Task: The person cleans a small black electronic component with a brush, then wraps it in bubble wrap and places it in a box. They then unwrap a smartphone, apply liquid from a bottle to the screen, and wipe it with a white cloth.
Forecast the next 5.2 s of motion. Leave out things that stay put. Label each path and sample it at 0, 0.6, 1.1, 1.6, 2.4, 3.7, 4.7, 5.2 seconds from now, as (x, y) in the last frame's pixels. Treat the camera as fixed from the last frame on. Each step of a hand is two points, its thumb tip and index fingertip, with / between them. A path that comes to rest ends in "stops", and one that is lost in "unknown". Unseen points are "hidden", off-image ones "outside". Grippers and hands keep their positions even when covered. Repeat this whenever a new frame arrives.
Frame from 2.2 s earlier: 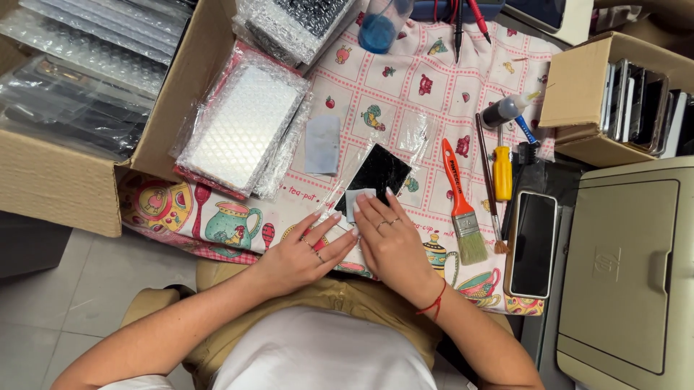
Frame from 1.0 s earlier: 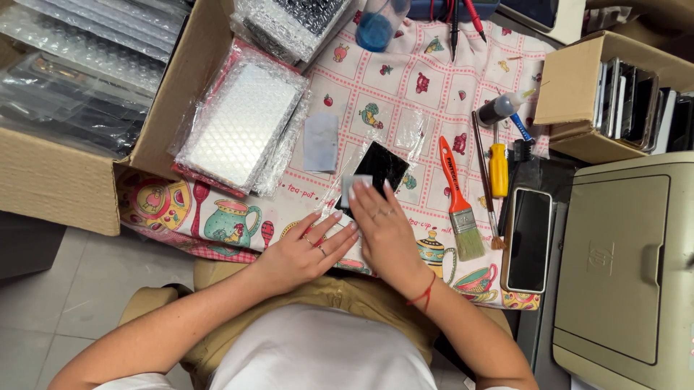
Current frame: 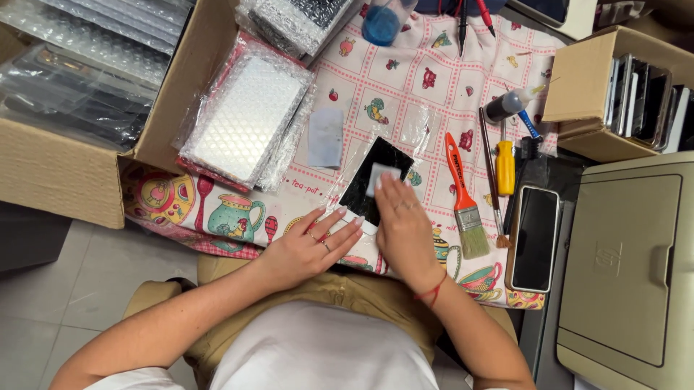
small white wiping cloth: (383, 180) (374, 194) (357, 194) (357, 189) (372, 183) (372, 224) (365, 211) (373, 229)
right hand: (386, 212)/(373, 187) (381, 222)/(366, 198) (366, 218)/(349, 198) (367, 215)/(347, 195) (384, 211)/(364, 192) (387, 254)/(364, 234) (380, 239)/(358, 219) (393, 259)/(368, 237)

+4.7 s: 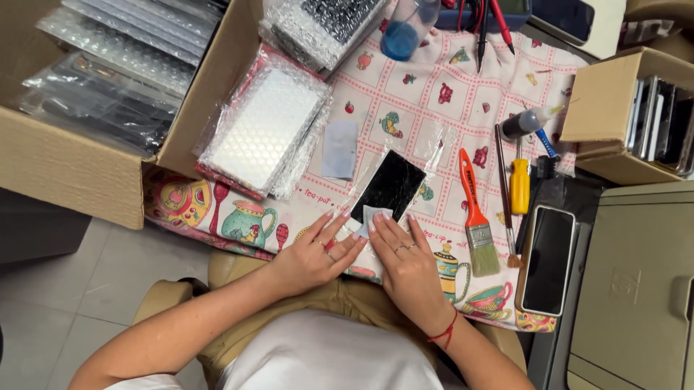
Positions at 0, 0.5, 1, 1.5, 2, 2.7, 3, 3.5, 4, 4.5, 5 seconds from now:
small white wiping cloth: (375, 221) (382, 239) (381, 238) (382, 237) (393, 220) (395, 213) (395, 215) (396, 214) (396, 211) (410, 171) (363, 204)
right hand: (389, 250)/(368, 228) (401, 271)/(376, 247) (399, 278)/(373, 245) (399, 278)/(376, 247) (396, 254)/(386, 228) (383, 249)/(388, 220) (383, 249)/(388, 220) (383, 249)/(388, 220) (382, 245)/(388, 216) (383, 206)/(400, 176) (351, 242)/(356, 208)

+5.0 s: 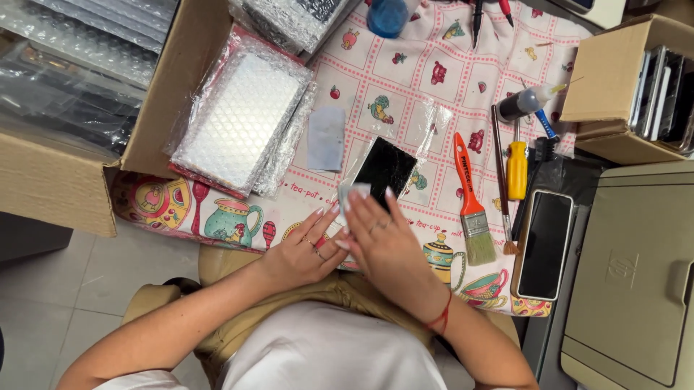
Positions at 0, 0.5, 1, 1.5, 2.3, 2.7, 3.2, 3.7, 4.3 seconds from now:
small white wiping cloth: (354, 199) (371, 168) (371, 168) (371, 168) (355, 175) (382, 159) (393, 157) (395, 160) (376, 229)
right hand: (342, 239)/(346, 205) (359, 200)/(361, 174) (358, 201)/(361, 173) (358, 202)/(360, 174) (350, 204)/(348, 178) (367, 193)/(370, 166) (376, 186)/(384, 163) (381, 189)/(384, 167) (369, 255)/(367, 238)

